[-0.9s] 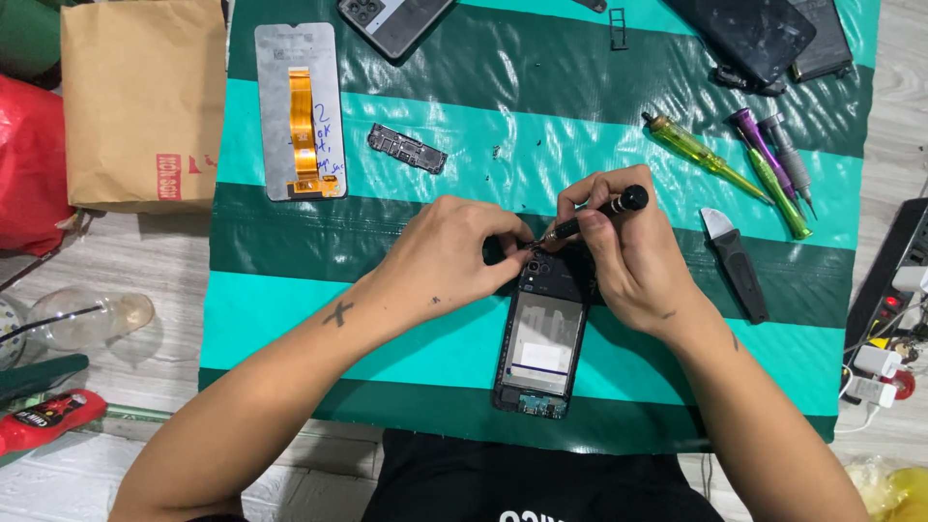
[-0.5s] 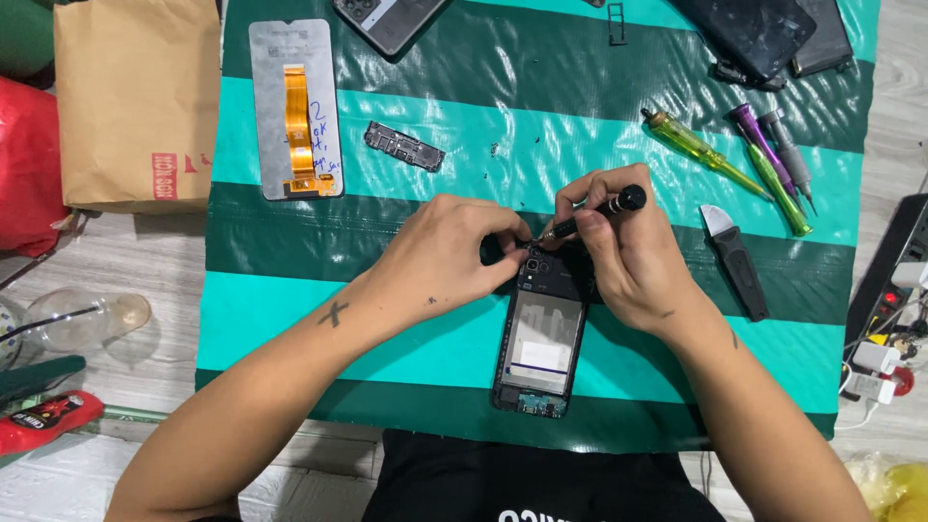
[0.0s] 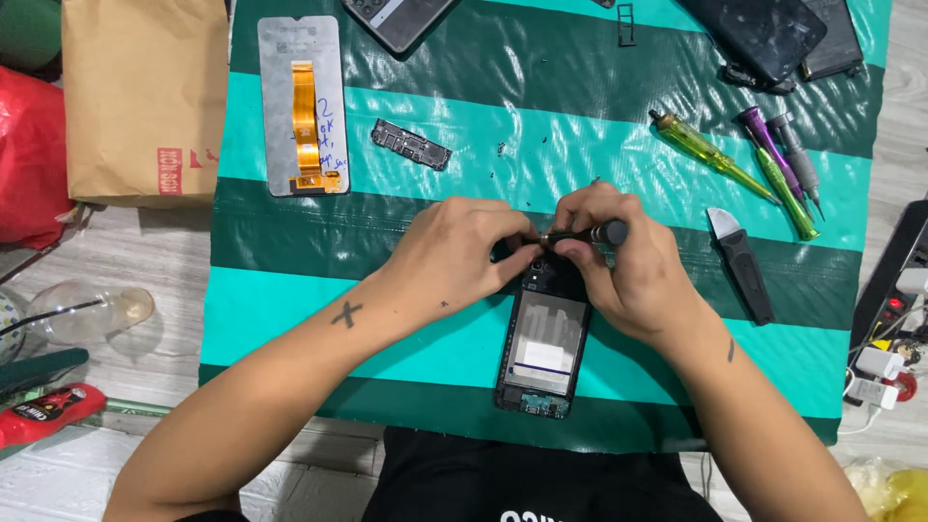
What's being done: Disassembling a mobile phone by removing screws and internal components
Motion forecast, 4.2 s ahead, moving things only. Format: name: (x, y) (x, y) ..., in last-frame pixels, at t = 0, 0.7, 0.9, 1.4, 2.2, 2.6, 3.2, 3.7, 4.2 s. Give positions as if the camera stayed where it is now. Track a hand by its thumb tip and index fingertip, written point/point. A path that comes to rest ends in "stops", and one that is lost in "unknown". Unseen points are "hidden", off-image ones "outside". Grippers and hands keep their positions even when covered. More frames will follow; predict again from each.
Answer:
black precision screwdriver: (586, 235) (594, 221) (591, 220) (593, 221) (580, 214) (593, 248) (585, 246) hidden hidden
left hand: (524, 251)/(528, 244) (517, 251)/(522, 244) (519, 252)/(519, 249) (523, 244)/(519, 247) (534, 251)/(524, 249) (532, 249)/(525, 242) (551, 254)/(547, 200) (556, 266)/(559, 151) (546, 251)/(554, 152)
right hand: (554, 236)/(580, 226) (579, 213)/(596, 209) (574, 212)/(592, 208) (575, 211)/(590, 211) (557, 228)/(554, 196) (560, 224)/(554, 226) (543, 256)/(544, 211) (568, 245)/(555, 211) (546, 248)/(539, 217)

